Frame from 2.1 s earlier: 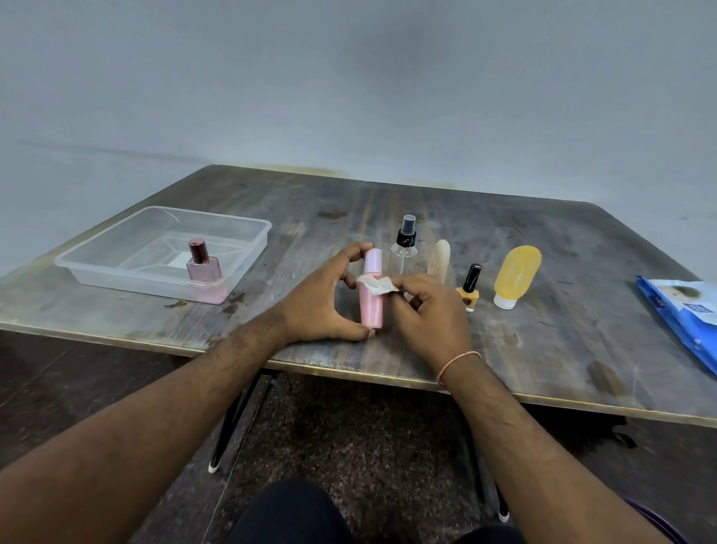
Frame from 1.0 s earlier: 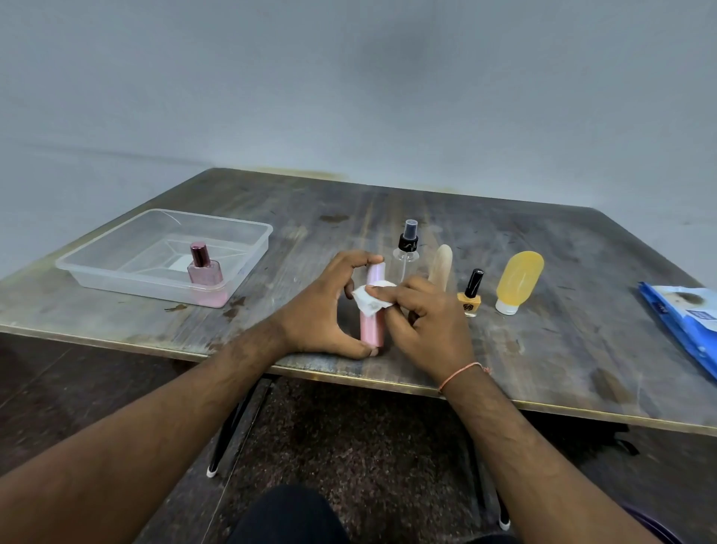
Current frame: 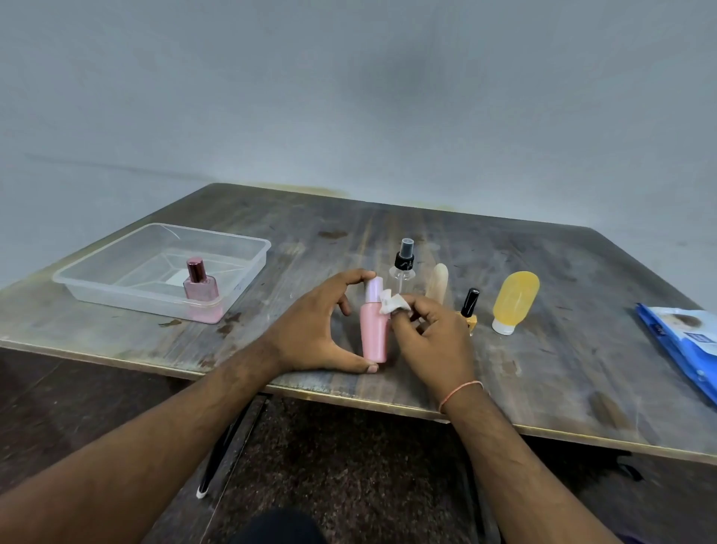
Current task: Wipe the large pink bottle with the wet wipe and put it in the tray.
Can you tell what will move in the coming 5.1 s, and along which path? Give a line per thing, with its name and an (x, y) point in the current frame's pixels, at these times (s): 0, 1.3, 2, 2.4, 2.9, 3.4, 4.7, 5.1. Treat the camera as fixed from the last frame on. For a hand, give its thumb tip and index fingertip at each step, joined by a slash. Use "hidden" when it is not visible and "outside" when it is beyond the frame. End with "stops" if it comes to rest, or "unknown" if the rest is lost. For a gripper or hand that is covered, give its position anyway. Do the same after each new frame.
large pink bottle with pale cap: (374, 321) (374, 317) (370, 335) (364, 316) (362, 322) (360, 322) (363, 308) (364, 310)
white wet wipe: (393, 303) (418, 287) (368, 313) (366, 324) (361, 308) (355, 304) (389, 302) (387, 306)
left hand: (372, 370)/(372, 274) (375, 366)/(372, 273) (373, 377)/(380, 279) (365, 359)/(366, 263) (359, 357)/(369, 266) (360, 356)/(373, 270) (362, 351)/(358, 260) (369, 354)/(363, 258)
right hand: (399, 309)/(386, 300) (419, 287)/(411, 300) (384, 323)/(371, 308) (379, 328)/(369, 320) (377, 322)/(363, 307) (368, 322)/(357, 298) (372, 321)/(379, 300) (366, 330)/(378, 303)

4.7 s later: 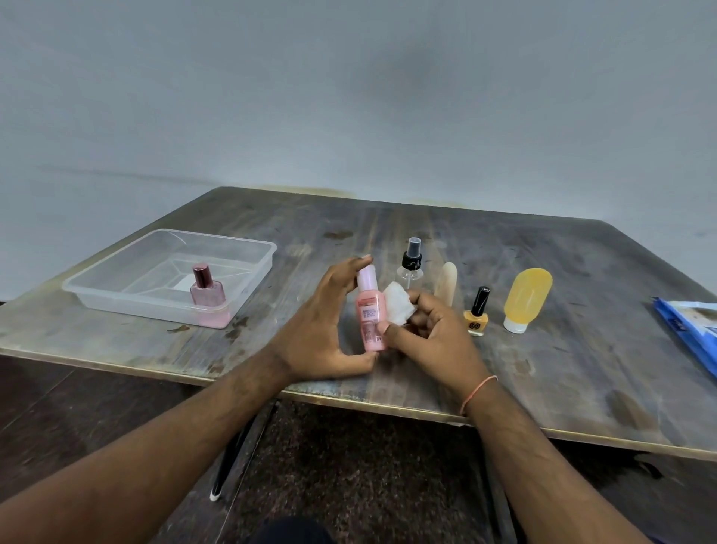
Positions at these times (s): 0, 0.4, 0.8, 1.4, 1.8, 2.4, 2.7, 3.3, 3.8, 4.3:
large pink bottle with pale cap: (371, 310) (373, 312) (373, 308) (380, 325) (379, 321) (385, 324) (379, 318) (381, 326) (384, 331) (382, 321)
white wet wipe: (398, 303) (396, 308) (367, 327) (386, 312) (402, 302) (407, 307) (395, 293) (385, 308) (391, 300) (402, 297)
left hand: (372, 353)/(365, 261) (378, 356)/(370, 259) (377, 354)/(367, 259) (382, 370)/(381, 270) (382, 368)/(369, 263) (386, 373)/(385, 271) (383, 363)/(377, 265) (380, 370)/(381, 269) (385, 377)/(382, 268) (385, 372)/(365, 258)
right hand: (381, 323)/(387, 301) (375, 332)/(386, 304) (381, 335)/(372, 322) (389, 322)/(393, 321) (395, 309)/(393, 321) (369, 332)/(388, 319) (394, 309)/(401, 334) (397, 317)/(395, 307) (403, 311)/(401, 304) (407, 309)/(405, 298)

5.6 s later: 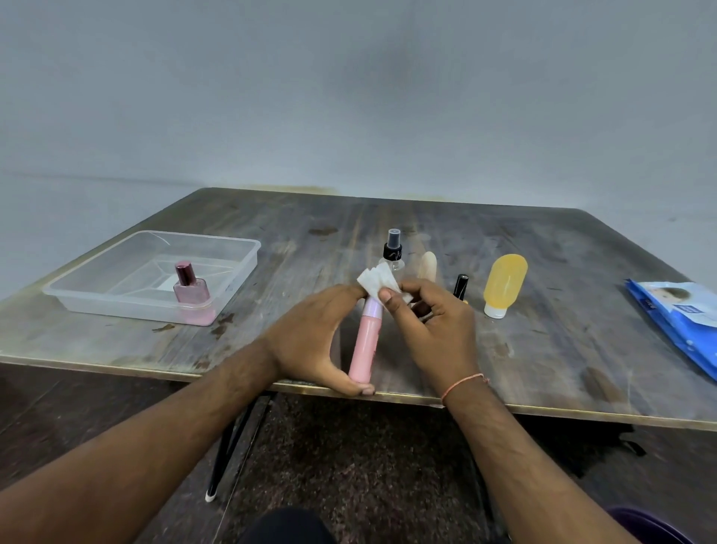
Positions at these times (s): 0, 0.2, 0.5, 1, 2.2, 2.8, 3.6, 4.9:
large pink bottle with pale cap: (366, 339) (365, 333) (362, 324) (361, 321) (342, 288) (342, 304) (125, 213) (159, 288)
white wet wipe: (379, 280) (376, 280) (380, 319) (381, 292) (378, 335) (378, 335) hidden hidden
left hand: (372, 385)/(378, 290) (373, 382)/(374, 287) (373, 375)/(371, 277) (374, 373)/(367, 275) (369, 330)/(324, 232) (357, 352)/(330, 236) (128, 222)/(135, 178) (137, 277)/(149, 270)
right hand: (388, 294)/(392, 287) (385, 299)/(388, 289) (376, 320)/(385, 329) (381, 302)/(384, 301) (368, 334)/(367, 301) (351, 305)/(350, 274) (131, 215)/(117, 183) (141, 270)/(167, 264)

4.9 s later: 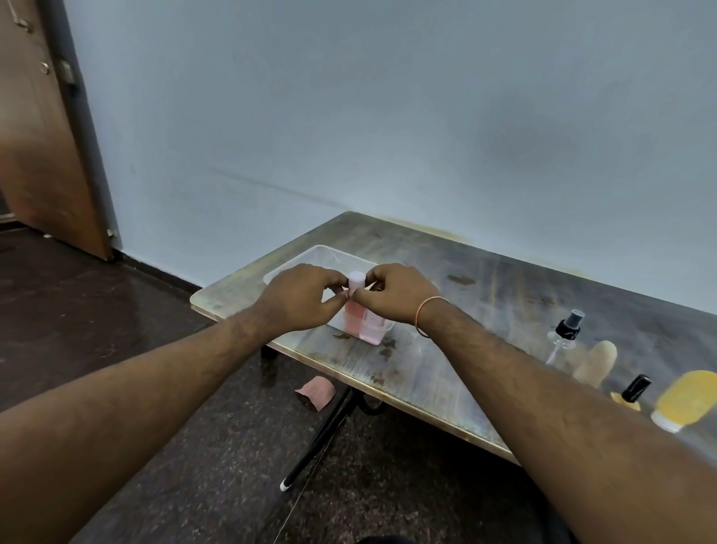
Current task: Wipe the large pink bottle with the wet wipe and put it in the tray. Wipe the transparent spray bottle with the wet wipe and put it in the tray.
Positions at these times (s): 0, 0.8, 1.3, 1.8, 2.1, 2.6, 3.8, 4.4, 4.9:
white wet wipe: hidden hidden (534, 402) (529, 384) (546, 389) (559, 399) (568, 377) (546, 384) (538, 400)
transparent spray bottle with black nozzle: (560, 341) (560, 341) (560, 341) (560, 341) (560, 341) (560, 341) (550, 368) (557, 369) (558, 364)
left hand: (345, 293)/(350, 288) (345, 293)/(356, 256) (497, 413)/(510, 394) (513, 386)/(512, 381) (507, 360)/(516, 352) (551, 369)/(546, 352) (548, 421)/(542, 338) (544, 419)/(562, 349) (537, 412)/(551, 346)
right hand: (352, 289)/(362, 286) (422, 325)/(424, 292) (522, 408)/(520, 380) (535, 392)/(533, 390) (557, 391)/(550, 388) (574, 399)/(566, 402) (558, 387)/(568, 365) (557, 404)/(547, 386) (544, 410)/(534, 399)

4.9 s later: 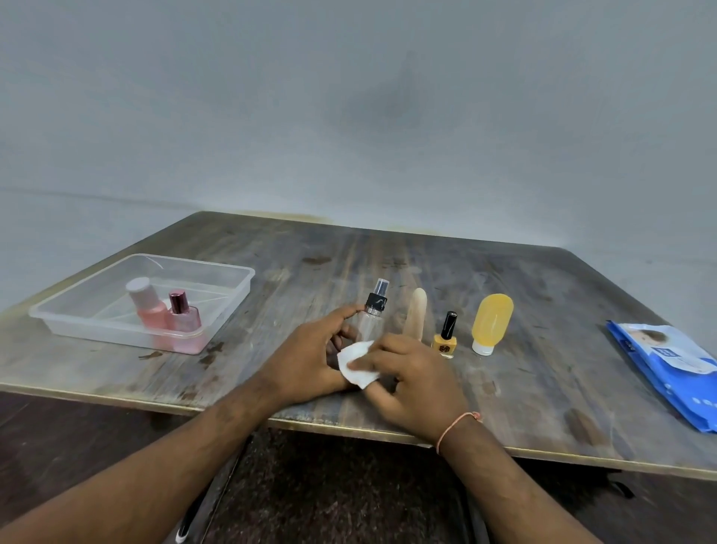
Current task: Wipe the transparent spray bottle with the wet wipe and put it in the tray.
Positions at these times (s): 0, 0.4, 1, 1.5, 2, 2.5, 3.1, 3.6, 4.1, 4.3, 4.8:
white wet wipe: (356, 363) (378, 322) (386, 323) (367, 352) (377, 333) (376, 330) (360, 367) (373, 329) (361, 348) (373, 326) (359, 362)
transparent spray bottle with black nozzle: (371, 322) (367, 327) (369, 338) (360, 323) (363, 339) (365, 341) (366, 334) (361, 335) (363, 328) (364, 336) (366, 329)
left hand: (365, 375)/(368, 306) (373, 380)/(367, 302) (374, 388)/(367, 311) (369, 373)/(359, 303) (372, 388)/(374, 317) (375, 397)/(368, 312) (365, 381)/(363, 315) (376, 384)/(365, 311) (366, 378)/(369, 309) (373, 388)/(361, 311) (363, 376)/(364, 314)
right hand: (360, 372)/(353, 364) (392, 345)/(375, 316) (396, 341)/(382, 315) (378, 361)/(365, 346) (386, 347)/(372, 329) (392, 348)/(373, 323) (368, 373)/(355, 370) (392, 350)/(368, 320) (373, 360)/(356, 345) (393, 348)/(368, 317) (373, 365)/(354, 360)

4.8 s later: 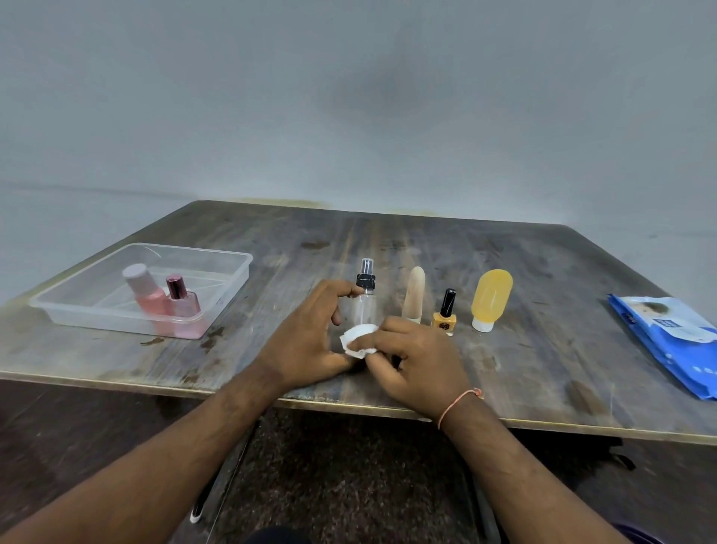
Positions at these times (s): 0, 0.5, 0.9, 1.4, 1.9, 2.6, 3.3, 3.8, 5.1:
white wet wipe: (357, 340) (359, 332) (380, 303) (383, 308) (397, 313) (410, 302) (404, 297) (406, 292) (403, 308)
transparent spray bottle with black nozzle: (364, 307) (361, 303) (365, 312) (369, 318) (357, 299) (374, 306) (369, 297) (368, 310) (375, 325)
left hand: (362, 354)/(362, 293) (368, 353)/(358, 288) (378, 363)/(363, 291) (374, 365)/(369, 291) (350, 314)/(354, 286) (366, 329)/(376, 322) (362, 315)/(369, 295) (367, 326)/(372, 295) (372, 344)/(382, 338)
right hand: (372, 343)/(352, 339) (381, 342)/(354, 333) (398, 321)/(375, 290) (379, 322)/(375, 299) (386, 312)/(388, 320) (415, 309)/(398, 291) (409, 311)/(398, 296) (399, 306)/(394, 300) (388, 313)/(389, 316)

